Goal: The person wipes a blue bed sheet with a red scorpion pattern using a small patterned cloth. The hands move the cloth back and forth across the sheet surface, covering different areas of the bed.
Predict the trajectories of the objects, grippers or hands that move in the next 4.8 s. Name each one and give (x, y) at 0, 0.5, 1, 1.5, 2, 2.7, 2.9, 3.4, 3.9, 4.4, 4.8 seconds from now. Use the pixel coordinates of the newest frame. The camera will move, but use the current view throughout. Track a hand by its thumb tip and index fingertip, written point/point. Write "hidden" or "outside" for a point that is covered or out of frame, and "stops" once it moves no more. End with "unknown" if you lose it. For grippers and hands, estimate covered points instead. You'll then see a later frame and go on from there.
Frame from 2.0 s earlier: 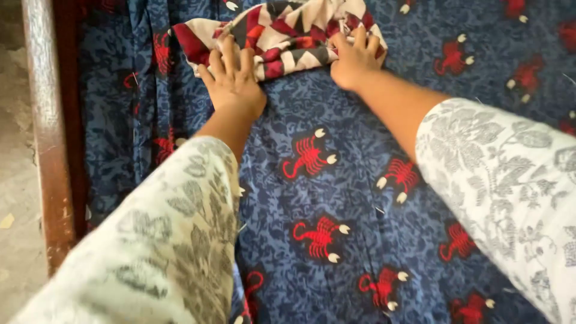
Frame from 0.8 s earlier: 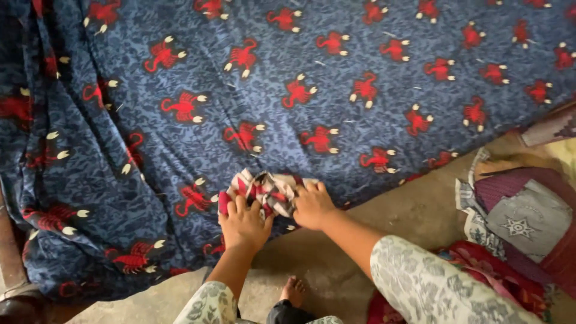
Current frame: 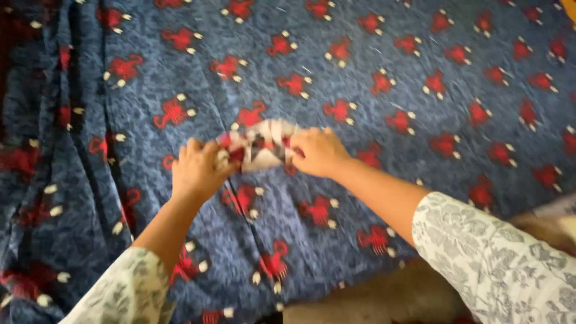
red and cream patterned cloth: (261, 146) (239, 129) (258, 27) (258, 45) (170, 63) (347, 59) (266, 61) (107, 173) (276, 95) (400, 94) (322, 125)
left hand: (244, 181)/(230, 162) (238, 154)/(225, 136) (245, 34)/(240, 28) (247, 56)/(253, 43) (175, 82)/(162, 73) (341, 78)/(341, 72) (254, 81)/(253, 71) (127, 208)/(105, 191) (287, 116)/(280, 113) (404, 119)/(396, 105) (317, 151)/(315, 137)
right hand: (297, 163)/(301, 162) (272, 151)/(261, 127) (292, 26)/(283, 18) (299, 42)/(289, 21) (210, 76)/(192, 73) (358, 78)/(356, 66) (287, 79)/(278, 65) (155, 173)/(123, 173) (304, 110)/(296, 107) (410, 113)/(405, 103) (351, 148)/(338, 128)

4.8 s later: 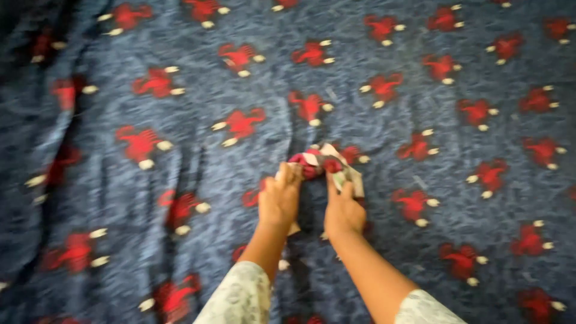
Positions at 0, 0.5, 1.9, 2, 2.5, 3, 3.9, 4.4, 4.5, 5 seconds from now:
red and cream patterned cloth: (317, 162) (112, 222) (374, 277) (308, 268) (161, 245) (404, 275) (290, 219) (398, 148) (416, 139) (290, 90)
left hand: (294, 189)/(301, 173) (98, 260)/(103, 228) (345, 317)/(359, 294) (280, 313)/(295, 291) (159, 289)/(154, 262) (393, 300)/(383, 281) (264, 263)/(280, 219) (375, 159)/(378, 142) (384, 149)/(391, 131) (262, 95)/(282, 72)
right hand: (339, 202)/(335, 173) (161, 251)/(146, 230) (365, 306)/(385, 301) (301, 305)/(314, 291) (180, 299)/(173, 265) (414, 323)/(408, 288) (311, 269)/(299, 239) (421, 186)/(405, 162) (436, 176)/(422, 149) (324, 122)/(315, 100)

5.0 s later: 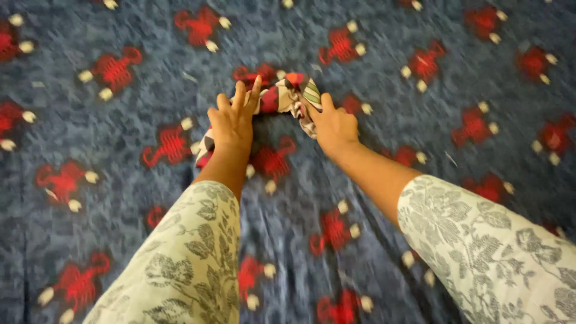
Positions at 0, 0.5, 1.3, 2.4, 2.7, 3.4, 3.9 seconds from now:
red and cream patterned cloth: (275, 97) (70, 203) (79, 219) (81, 220) (77, 218) outside (29, 64)
left hand: (246, 112)/(260, 81) (27, 225)/(32, 192) (39, 243)/(54, 213) (35, 248)/(53, 218) (32, 251)/(46, 217) outside (49, 71)/(0, 47)
right hand: (320, 121)/(304, 99) (132, 196)/(108, 185) (136, 208)/(121, 197) (136, 212)/(119, 203) (138, 213)/(121, 204) outside (95, 103)/(85, 86)

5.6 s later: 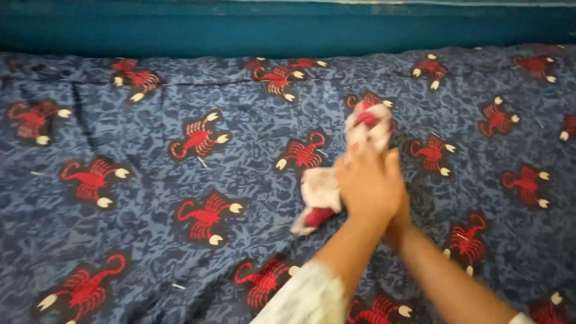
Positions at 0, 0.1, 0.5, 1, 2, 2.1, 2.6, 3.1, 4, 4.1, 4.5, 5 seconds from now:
red and cream patterned cloth: (364, 131) (402, 109) (222, 51) (77, 86) (491, 47) (489, 43) (490, 52) (483, 60) outside outside (516, 51) (524, 38)
left hand: (385, 149)/(357, 130) (400, 134)/(387, 111) (196, 70)/(196, 55) (79, 128)/(46, 92) (490, 75)/(496, 52) (491, 78)/(495, 54) (479, 87)/(490, 67) (476, 96)/(486, 74) outside outside (484, 92)/(503, 69) (507, 72)/(510, 51)
right hand: (382, 167)/(363, 149) (385, 155)/(385, 134) (263, 77)/(245, 60) (150, 105)/(127, 92) (525, 78)/(515, 64) (525, 77)/(516, 63) (529, 75)/(521, 67) (525, 75)/(519, 70) outside outside (527, 81)/(531, 51) (556, 54)/(559, 39)

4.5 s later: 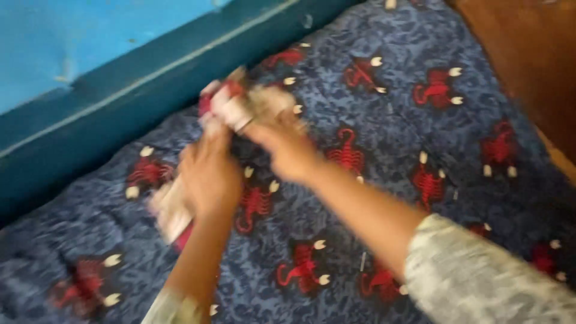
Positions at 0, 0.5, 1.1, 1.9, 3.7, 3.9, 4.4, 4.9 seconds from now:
red and cream patterned cloth: (227, 103) (232, 80) (327, 29) (46, 206) (272, 85) (267, 79) (188, 106) outside
left hand: (225, 158)/(230, 124) (243, 120)/(232, 95) (358, 51)/(329, 33) (35, 245)/(32, 241) (329, 56)/(337, 36) (314, 48)/(314, 43) (160, 152)/(180, 136) outside
right hand: (257, 133)/(231, 108) (273, 88)/(269, 66) (369, 61)/(354, 36) (136, 224)/(82, 210) (392, 50)/(394, 40) (365, 54)/(357, 42) (249, 109)/(235, 103) (3, 271)/outside

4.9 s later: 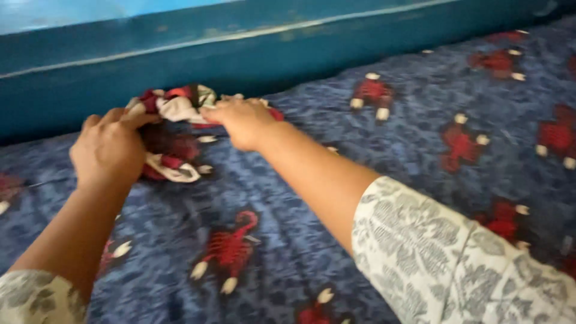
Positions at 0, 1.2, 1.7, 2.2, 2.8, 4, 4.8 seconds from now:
red and cream patterned cloth: (171, 106) (432, 53) (419, 48) (406, 44) (179, 97) (169, 114) (9, 151)
left hand: (134, 128)/(153, 118) (484, 56)/(485, 36) unknown

